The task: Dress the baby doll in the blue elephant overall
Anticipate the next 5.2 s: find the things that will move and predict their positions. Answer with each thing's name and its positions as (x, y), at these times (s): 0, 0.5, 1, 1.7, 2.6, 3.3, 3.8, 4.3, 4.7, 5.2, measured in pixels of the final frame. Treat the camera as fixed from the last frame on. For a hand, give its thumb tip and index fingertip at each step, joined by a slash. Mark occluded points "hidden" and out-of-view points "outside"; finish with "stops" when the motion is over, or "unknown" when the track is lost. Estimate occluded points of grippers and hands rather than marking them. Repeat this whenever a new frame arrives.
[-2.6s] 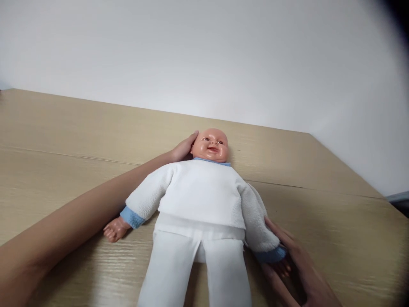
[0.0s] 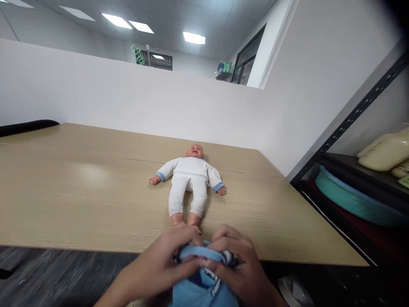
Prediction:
blue elephant overall: (203, 277) (192, 232) (203, 190) (192, 183) (196, 179) (199, 176) (193, 190) (189, 202) (192, 191) (188, 198)
left hand: (207, 263)/(199, 259) (188, 211)/(191, 195) (197, 165)/(199, 166) (196, 160)/(194, 164) (188, 166)/(187, 169) (182, 173)/(183, 174) (188, 196)/(188, 189) (184, 196)/(182, 199) (184, 189)/(181, 191) (176, 199)/(173, 202)
right hand: (204, 264)/(205, 261) (217, 220)/(220, 215) (211, 185)/(203, 183) (199, 190)/(194, 181) (201, 175)/(192, 175) (203, 174)/(193, 174) (195, 196)/(198, 194) (193, 202)/(195, 201) (197, 191)/(201, 189) (195, 199)/(200, 198)

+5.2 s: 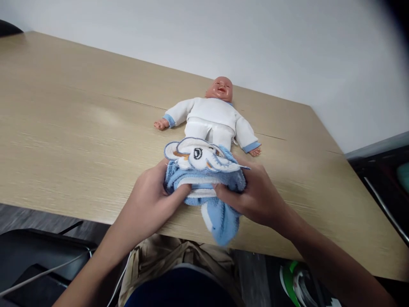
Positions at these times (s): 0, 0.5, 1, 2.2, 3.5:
blue elephant overall: (206, 179) (196, 189) (191, 193) (198, 169) (219, 179)
left hand: (186, 179)/(181, 183) (181, 191)/(174, 187) (179, 195)/(164, 206) (179, 169)/(180, 161) (232, 169)/(226, 162)
right hand: (218, 185)/(228, 186) (202, 191)/(212, 188) (197, 197)/(204, 196) (204, 178)/(210, 174) (240, 185)/(233, 169)

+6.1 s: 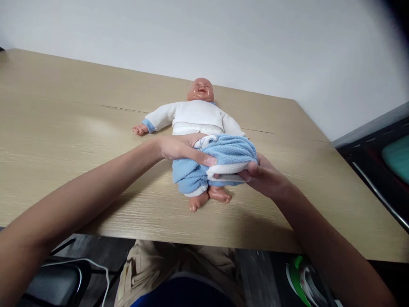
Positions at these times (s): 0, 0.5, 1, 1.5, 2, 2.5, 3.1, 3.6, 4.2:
blue elephant overall: (216, 162) (216, 167) (215, 189) (215, 190) (218, 170) (212, 168) (204, 165) (199, 167) (194, 155)
left hand: (218, 169)/(224, 166) (224, 162)/(228, 151) (209, 189)/(219, 169) (214, 190)/(224, 166) (216, 173)/(225, 158) (220, 176)/(218, 161) (188, 142)/(186, 145) (179, 146)/(177, 151) (181, 118)/(180, 118)
right hand: (245, 166)/(220, 156) (232, 160)/(228, 159) (223, 204)/(224, 199) (231, 201)/(226, 193) (243, 178)/(240, 168) (234, 179)/(231, 165) (231, 147)/(229, 146) (224, 142)/(216, 143) (222, 130)/(223, 135)

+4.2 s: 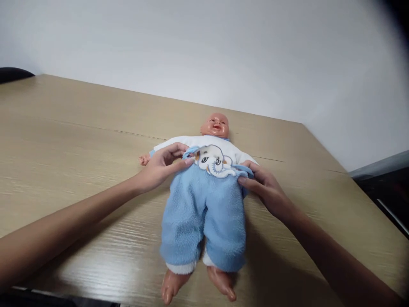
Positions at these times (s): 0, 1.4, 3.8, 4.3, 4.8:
baby doll in white outfit: (211, 171) (206, 166) (209, 162) stops
blue elephant overall: (206, 200) (201, 193) (206, 188) stops
left hand: (195, 160)/(193, 156) (171, 165)/(184, 159) (181, 153)/(189, 153) unknown
right hand: (238, 174)/(237, 175) (243, 181)/(230, 175) unknown

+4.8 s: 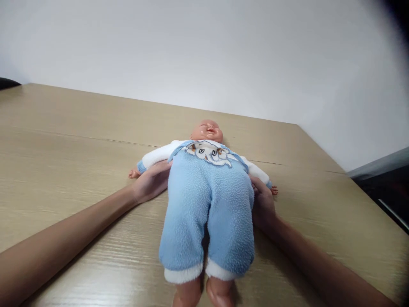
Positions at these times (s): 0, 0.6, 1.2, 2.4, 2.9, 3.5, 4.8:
baby doll in white outfit: (210, 175) (210, 174) (208, 174) (202, 174) (202, 173) (201, 175) (205, 173)
blue elephant overall: (209, 203) (207, 203) (205, 204) (203, 205) (198, 203) (201, 205) (203, 204)
left hand: (175, 162)/(186, 161) (180, 157)/(186, 158) (175, 156)/(179, 157) (173, 156)/(172, 156) (168, 165)/(168, 158) (161, 147)/(160, 153) unknown
right hand: (243, 177)/(247, 185) (246, 177)/(249, 182) (244, 179)/(248, 181) (169, 157)/(165, 154) (190, 143)/(174, 138) (177, 148)/(184, 154) (208, 134)/(210, 141)

